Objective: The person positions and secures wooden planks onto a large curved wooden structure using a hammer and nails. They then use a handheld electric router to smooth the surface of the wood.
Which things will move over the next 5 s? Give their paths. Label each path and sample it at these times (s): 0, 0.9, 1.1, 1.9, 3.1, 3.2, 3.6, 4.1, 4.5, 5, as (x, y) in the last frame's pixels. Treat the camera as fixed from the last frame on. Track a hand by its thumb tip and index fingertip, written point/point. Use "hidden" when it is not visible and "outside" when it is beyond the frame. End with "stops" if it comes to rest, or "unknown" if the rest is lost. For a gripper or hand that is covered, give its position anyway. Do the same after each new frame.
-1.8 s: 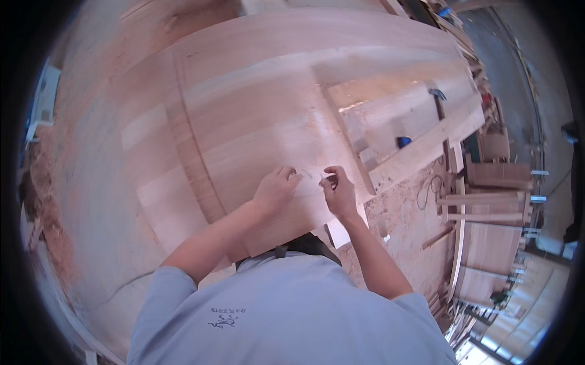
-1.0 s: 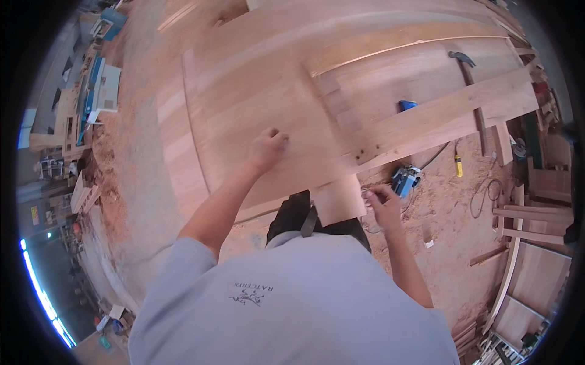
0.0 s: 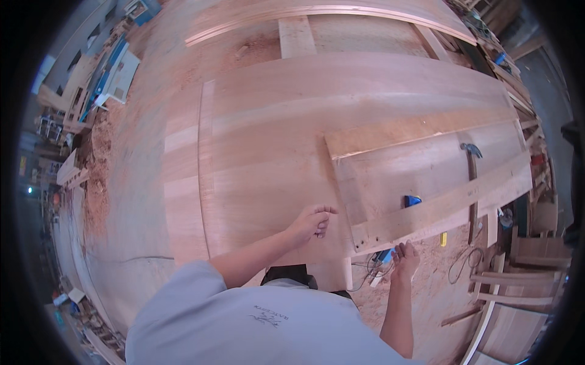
wooden two-rail template frame: (434, 125) (444, 148) (449, 153) (450, 177) (265, 182) (267, 181) (277, 175) (277, 188) stops
left hand: (329, 214)/(336, 217) (274, 106)/(269, 109) (295, 113)/(291, 118) (391, 224)/(391, 213) (278, 278)/(279, 273) (281, 277)/(282, 273) (287, 264)/(283, 261) (282, 271)/(283, 278) (287, 265)/(284, 274) (289, 267)/(286, 273)
right hand: (408, 241)/(404, 241) (445, 264)/(433, 261) (446, 275)/(433, 274) (405, 306)/(391, 304) (383, 274)/(378, 281) (385, 273)/(380, 281) (392, 258)/(391, 261) (386, 257)/(384, 263) (389, 248)/(388, 253) (389, 249)/(388, 256)

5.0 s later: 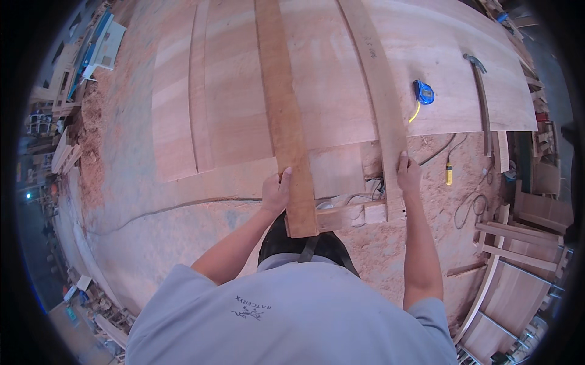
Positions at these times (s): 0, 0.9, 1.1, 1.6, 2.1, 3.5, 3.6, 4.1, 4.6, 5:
wooden two-rail template frame: (277, 78) (273, 54) (272, 59) (274, 59) (280, 43) (278, 65) stops
claw hammer with wooden handle: (483, 99) (475, 93) (476, 97) (444, 220) (420, 126) hidden hidden hidden hidden hidden
left hand: (290, 169)/(286, 183) (288, 173)/(286, 184) (288, 172)/(285, 181) (253, 81)/(250, 88) (275, 35)/(263, 34) (269, 29)/(251, 23) stops
right hand: (402, 151)/(400, 163) (470, 125)/(474, 126) (464, 124)/(463, 132) (408, 226)/(412, 232) (409, 143)/(413, 149) (311, 171)/(316, 174) (304, 165)/(307, 172) (304, 162)/(306, 170) (302, 158)/(306, 172) (299, 159)/(305, 171)

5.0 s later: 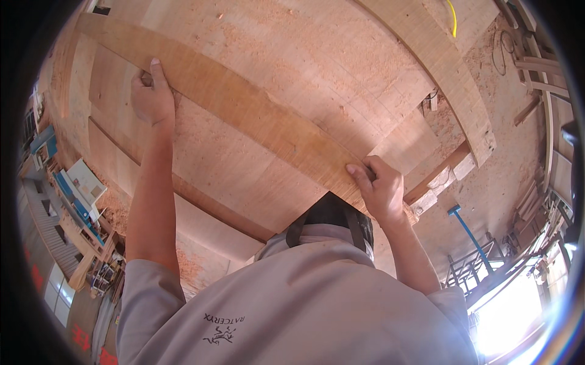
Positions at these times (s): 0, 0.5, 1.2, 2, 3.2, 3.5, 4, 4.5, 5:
wooden two-rail template frame: (218, 91) (217, 91) (171, 67) (160, 54) (156, 53) (156, 53) (188, 73) (212, 93) (213, 91)
left hand: (158, 59)/(148, 68) (158, 60)/(148, 70) (169, 69)/(159, 79) (139, 27)/(117, 57) (138, 27)/(117, 56) (138, 27)/(117, 56) (139, 34)/(119, 57) (123, 24)/(107, 46) (124, 21)/(106, 48)
right hand: (349, 167)/(364, 172) (348, 167)/(365, 170) (356, 165)/(369, 173) (369, 175)/(377, 173) (369, 175)/(376, 175) (372, 175)/(377, 176) (364, 178)/(379, 186) (348, 171)/(364, 177) (349, 168)/(364, 176)

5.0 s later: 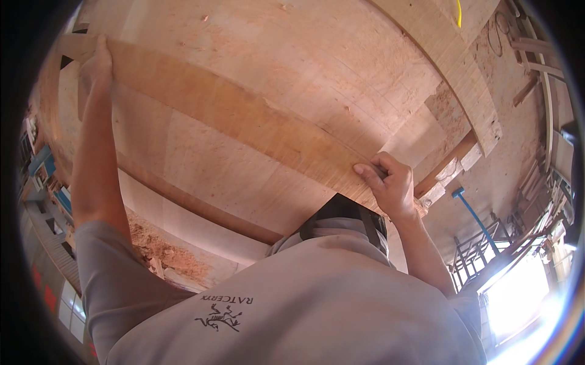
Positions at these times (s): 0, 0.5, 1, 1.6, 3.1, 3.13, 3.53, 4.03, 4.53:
wooden two-rail template frame: (206, 96) (196, 89) (201, 92) (152, 66) stops
claw hammer with wooden handle: hidden hidden hidden hidden (105, 24) (107, 25) (101, 26) (86, 36) (74, 50)
left hand: (105, 34)/(91, 64) (113, 28)/(106, 42) (126, 34)/(125, 42) (136, 35)/(138, 42) (145, 27)/(146, 32) (144, 27)/(145, 32) (143, 28)/(143, 32) (145, 26)/(144, 30) (146, 25)/(146, 27)

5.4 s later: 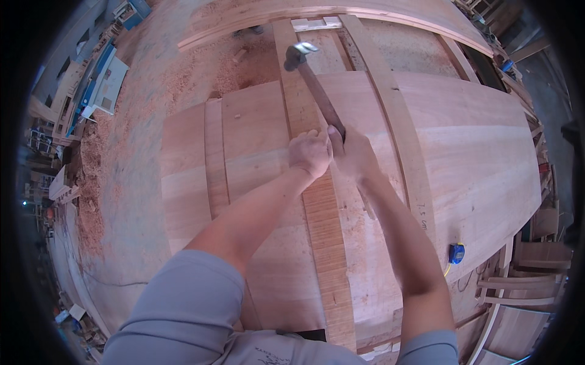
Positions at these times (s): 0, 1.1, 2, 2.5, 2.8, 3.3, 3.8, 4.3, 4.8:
claw hammer with wooden handle: (322, 100) (414, 283) outside (338, 345) (330, 341) (337, 355) (328, 331) (343, 324) (353, 344)
left hand: (327, 142)/(323, 142) (320, 131)/(309, 133) (351, 253)/(341, 252) (350, 249)/(342, 249) (354, 250)/(348, 250) (353, 250)/(349, 249) (354, 252)/(351, 249) (352, 249)/(350, 246) (352, 249)/(348, 246)
right hand: (331, 131)/(339, 139) (376, 316)/(380, 318) outside (320, 364)/(316, 364) (316, 362)/(314, 359) (314, 360)/(313, 355) (316, 350)/(312, 350) (327, 343)/(320, 345) (335, 358)/(326, 360)

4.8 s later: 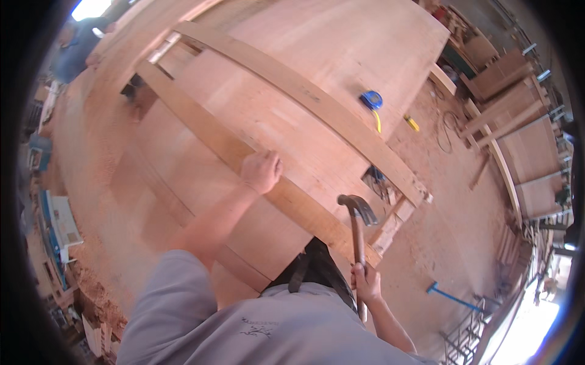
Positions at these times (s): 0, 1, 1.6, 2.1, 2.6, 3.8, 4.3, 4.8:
claw hammer with wooden handle: (358, 239) (387, 230) (383, 229) (382, 229) (382, 232) (368, 164) (367, 158) (375, 152)
small metal nail: hidden hidden (326, 145) (339, 127) (341, 126) (346, 127) hidden hidden
left hand: (279, 161)/(273, 161) (320, 155)/(320, 147) (329, 134)/(333, 137) (342, 123)/(340, 126) (343, 121)/(341, 121) (345, 130)/(343, 129) (335, 107)/(335, 109) (333, 108)/(333, 113)
right hand: (356, 263)/(353, 273) (383, 252)/(377, 262) (377, 252)/(373, 264) (376, 253)/(372, 264) (375, 256)/(372, 266) (373, 183)/(375, 195) (373, 177)/(373, 187) (373, 176)/(370, 186)

